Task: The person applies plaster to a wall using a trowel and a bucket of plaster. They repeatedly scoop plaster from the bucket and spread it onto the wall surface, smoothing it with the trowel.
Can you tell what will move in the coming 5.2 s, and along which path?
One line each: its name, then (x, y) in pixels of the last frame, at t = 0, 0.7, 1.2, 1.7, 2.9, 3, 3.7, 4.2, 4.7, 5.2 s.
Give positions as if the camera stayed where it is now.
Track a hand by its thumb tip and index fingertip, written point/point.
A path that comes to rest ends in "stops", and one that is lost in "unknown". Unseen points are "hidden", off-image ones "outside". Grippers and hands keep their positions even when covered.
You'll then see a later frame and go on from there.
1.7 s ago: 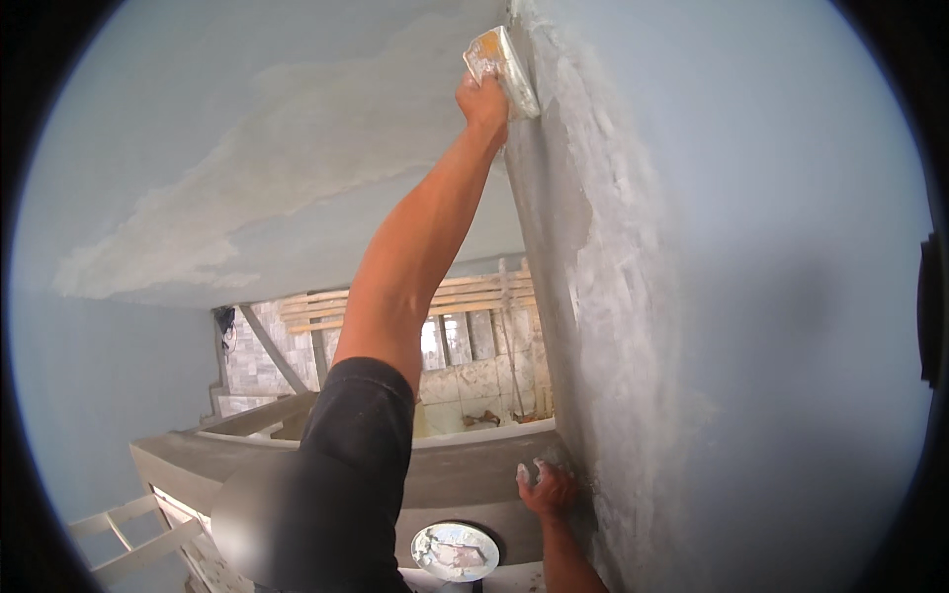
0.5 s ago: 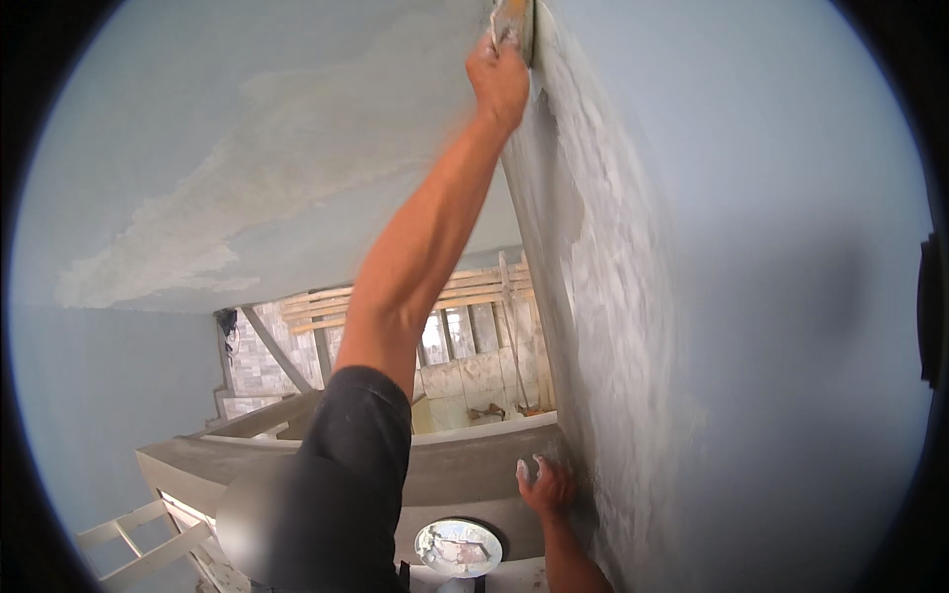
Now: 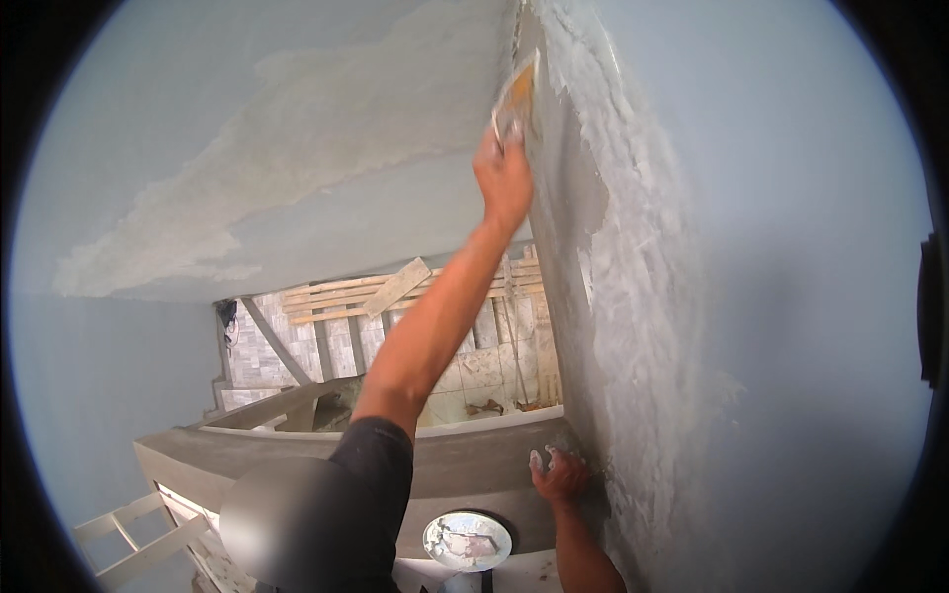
wide orange plaster scraper: (517, 101) (609, 161) (516, 52) (585, 296) (366, 483) (357, 501) (280, 562) (282, 568) (294, 566) (152, 535)
white plaster bucket: (467, 541) (467, 541) (467, 541) (467, 541) (467, 541) (467, 541) (463, 533) (508, 540) (507, 529) (507, 529)
small dark-handled putty knife: (546, 461) (545, 459) (544, 461) (547, 458) (550, 438) (549, 433) (512, 512) (550, 515) (536, 439) (534, 438)
left hand: (517, 127)/(520, 115) (580, 189)/(584, 161) (515, 68)/(522, 62) (561, 316)/(566, 299) (345, 493)/(344, 471) (334, 511)/(333, 488) (263, 573)/(262, 552) (264, 580)/(265, 557) (274, 586)/(271, 554) (135, 561)/(134, 520)
right hand: (536, 456)/(550, 449) (533, 458)/(547, 450) (534, 457)/(548, 450) (535, 457)/(549, 449) (540, 436)/(555, 425) (539, 432)/(554, 419) (510, 510)/(513, 498) (544, 507)/(556, 490) (530, 446)/(543, 438) (524, 442)/(542, 433)

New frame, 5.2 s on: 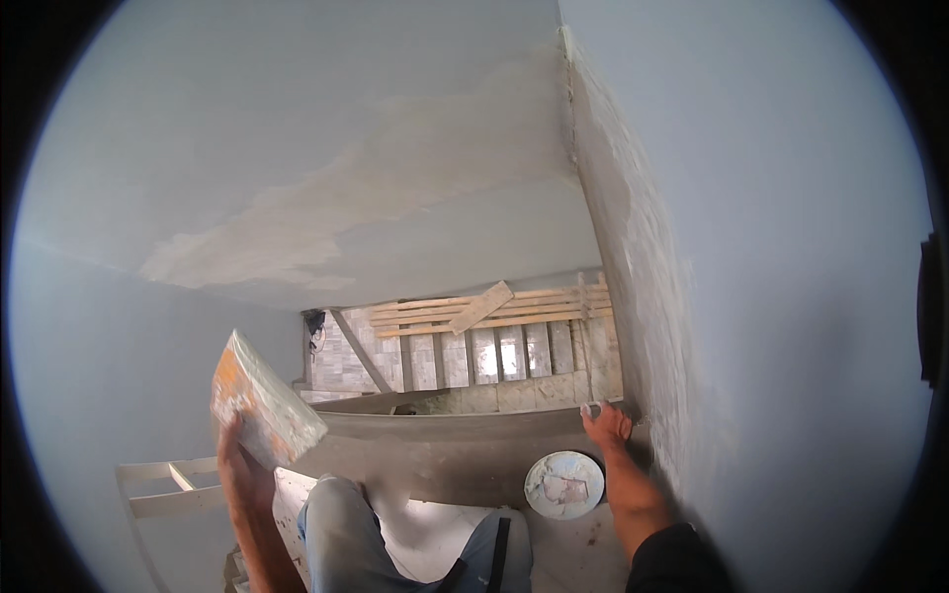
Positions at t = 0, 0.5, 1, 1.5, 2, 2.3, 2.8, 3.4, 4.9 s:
wide orange plaster scraper: (262, 403) (363, 258) (498, 122) (541, 52) (554, 38) (558, 38) (577, 69) (559, 49) (563, 50)
left hand: (235, 416)/(246, 394) (333, 263)/(345, 249) (495, 130)/(495, 121) (547, 67)/(543, 59) (556, 54)/(550, 40) (561, 52)/(555, 44) (575, 90)/(582, 76) (562, 66)/(564, 53) (562, 65)/(565, 56)

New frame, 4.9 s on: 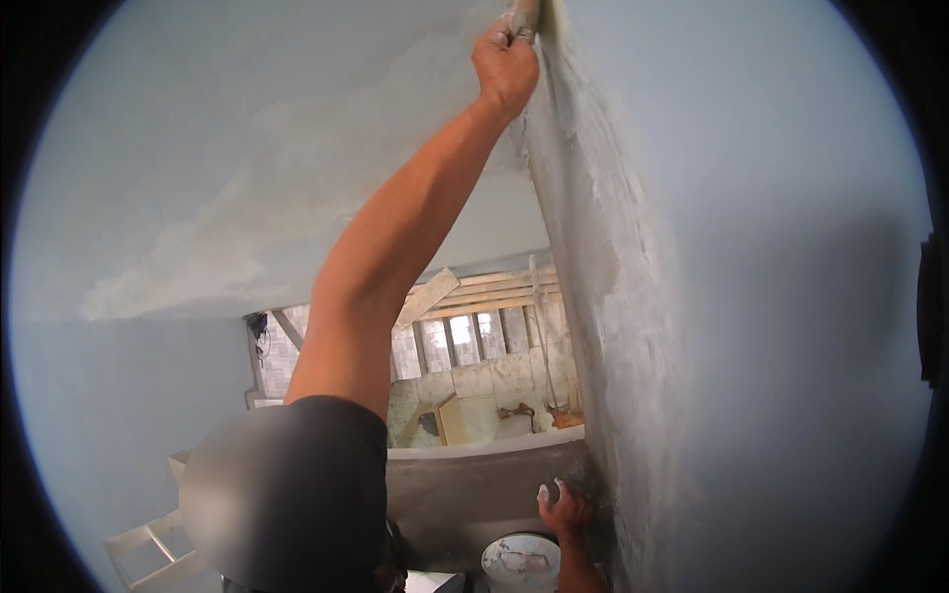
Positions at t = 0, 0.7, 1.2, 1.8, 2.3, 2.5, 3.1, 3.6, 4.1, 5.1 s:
wide orange plaster scraper: (523, 18) (513, 3) (497, 8) (569, 109) (488, 17) (523, 34) (507, 44) (533, 104) (518, 74) (487, 87)
left hand: (520, 42)/(526, 27) (510, 15)/(509, 16) (488, 15)/(488, 15) (545, 152)/(551, 124) (487, 16)/(489, 16) (520, 54)/(521, 40) (504, 70)/(507, 57) (520, 124)/(523, 112) (517, 82)/(509, 84) (483, 99)/(486, 93)

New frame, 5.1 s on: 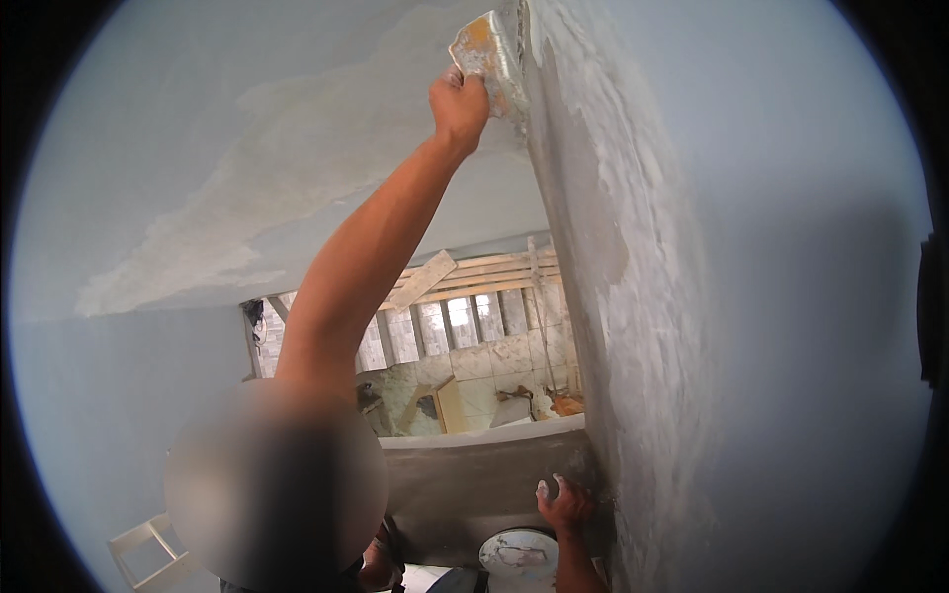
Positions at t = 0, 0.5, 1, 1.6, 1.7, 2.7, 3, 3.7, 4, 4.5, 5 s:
wide orange plaster scraper: (486, 62) (521, 45) (513, 51) (528, 25) (530, 26) (518, 127) (528, 97) (501, 122) (524, 86) (542, 40) (550, 151)
left hand: (482, 74)/(485, 69) (516, 49)/(509, 52) (509, 69)/(508, 73) (520, 15)/(523, 20) (522, 11)/(524, 18) (506, 131)/(509, 121) (516, 89)/(516, 89) (485, 120)/(489, 113) (512, 86)/(511, 80) (524, 34)/(530, 30) (533, 179)/(533, 151)

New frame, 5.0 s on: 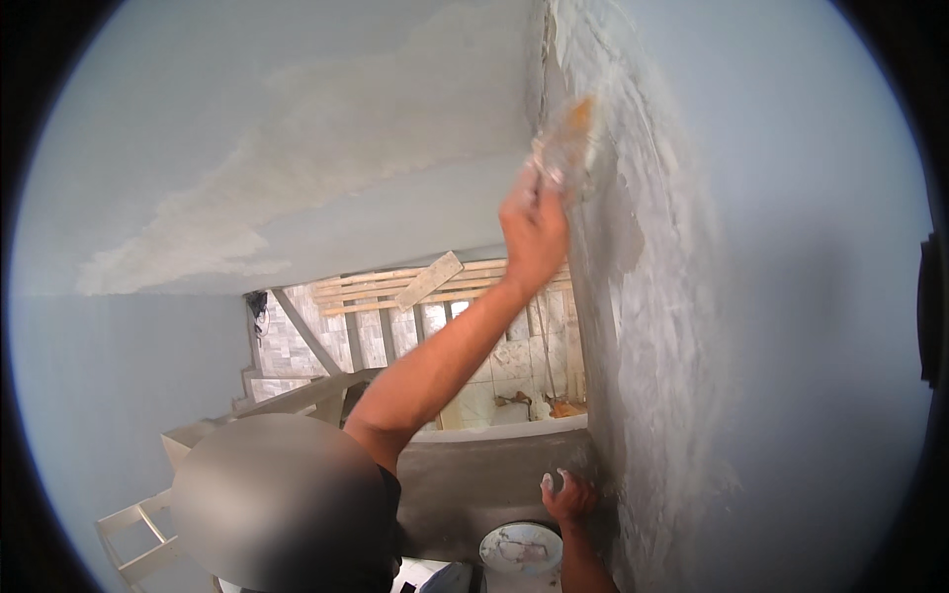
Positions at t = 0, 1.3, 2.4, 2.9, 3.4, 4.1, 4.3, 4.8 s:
wide orange plaster scraper: (569, 145) (519, 52) (529, 126) (628, 123) (481, 124) (504, 32) (514, 26) (521, 1)
left hand: (554, 169)/(554, 145) (513, 70)/(514, 56) (524, 158)/(525, 136) (590, 176)/(589, 148) (459, 137)/(460, 123) (483, 12)/(478, 15) (492, 4)/(483, 9) outside

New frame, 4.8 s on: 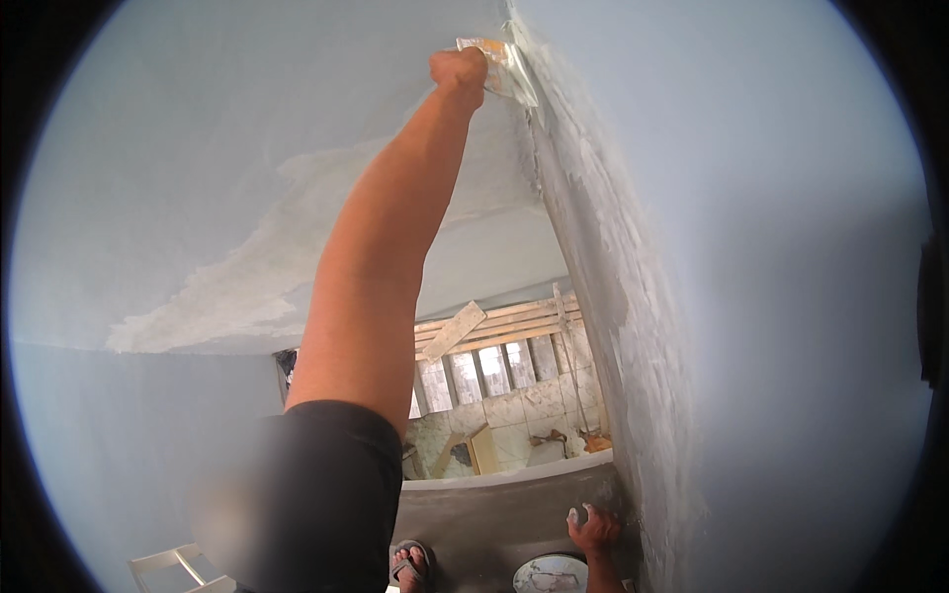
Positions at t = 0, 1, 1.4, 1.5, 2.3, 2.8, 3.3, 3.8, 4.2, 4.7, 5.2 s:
wide orange plaster scraper: (500, 68) (487, 54) (476, 81) (479, 132) (393, 475) (413, 515) (463, 522) (462, 507) (457, 511) (449, 515) (446, 522)
small dark-handled putty knife: (581, 514) (582, 514) (583, 513) (581, 514) (588, 504) (612, 565) hidden hidden hidden hidden hidden
left hand: (476, 53)/(469, 59) (458, 40)/(455, 41) (442, 65)/(444, 62) (451, 114)/(454, 109) (368, 471)/(380, 458) (392, 515)/(401, 503) (445, 520)/(456, 509) (447, 508)/(458, 499) (443, 514)/(453, 500) (430, 518)/(441, 505) (429, 526)/(441, 515)
right hand: (573, 515)/(585, 508) (573, 515)/(585, 507) (575, 514)/(587, 506) (574, 513)/(586, 505) (581, 504)/(594, 494) (605, 560)/(624, 547) unknown

